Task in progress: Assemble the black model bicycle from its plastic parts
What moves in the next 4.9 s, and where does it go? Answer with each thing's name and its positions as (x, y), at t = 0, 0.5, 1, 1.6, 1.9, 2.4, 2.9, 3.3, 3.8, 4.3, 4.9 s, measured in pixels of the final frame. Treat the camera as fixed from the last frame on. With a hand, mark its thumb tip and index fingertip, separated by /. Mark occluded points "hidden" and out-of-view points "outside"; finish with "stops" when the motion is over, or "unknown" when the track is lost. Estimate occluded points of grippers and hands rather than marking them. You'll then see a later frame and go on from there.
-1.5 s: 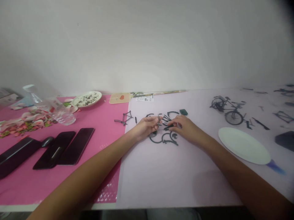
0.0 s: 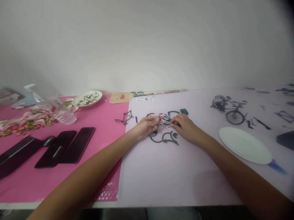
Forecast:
small dark screwdriver: (176, 123) (177, 124) (178, 126) (176, 134) (176, 133) (175, 132) (178, 134) (177, 134) (177, 135) (176, 124) (173, 126)
left hand: (160, 119)/(163, 118) (161, 119)/(163, 118) (160, 119)/(163, 118) (160, 119)/(162, 118) (158, 118)/(162, 118) (159, 118)/(162, 118) (159, 119)/(162, 118) (159, 119)/(162, 118) (160, 119)/(162, 119) (162, 121)/(164, 120) (163, 124)/(163, 123)
right hand: (171, 124)/(171, 126) (168, 126)/(171, 128) (170, 128)/(173, 129) (168, 140)/(171, 141) (169, 138)/(171, 140) (169, 135)/(170, 135) (169, 139)/(171, 141) (168, 138)/(170, 141) (170, 139)/(171, 142) (168, 124)/(168, 125) (166, 125)/(165, 125)

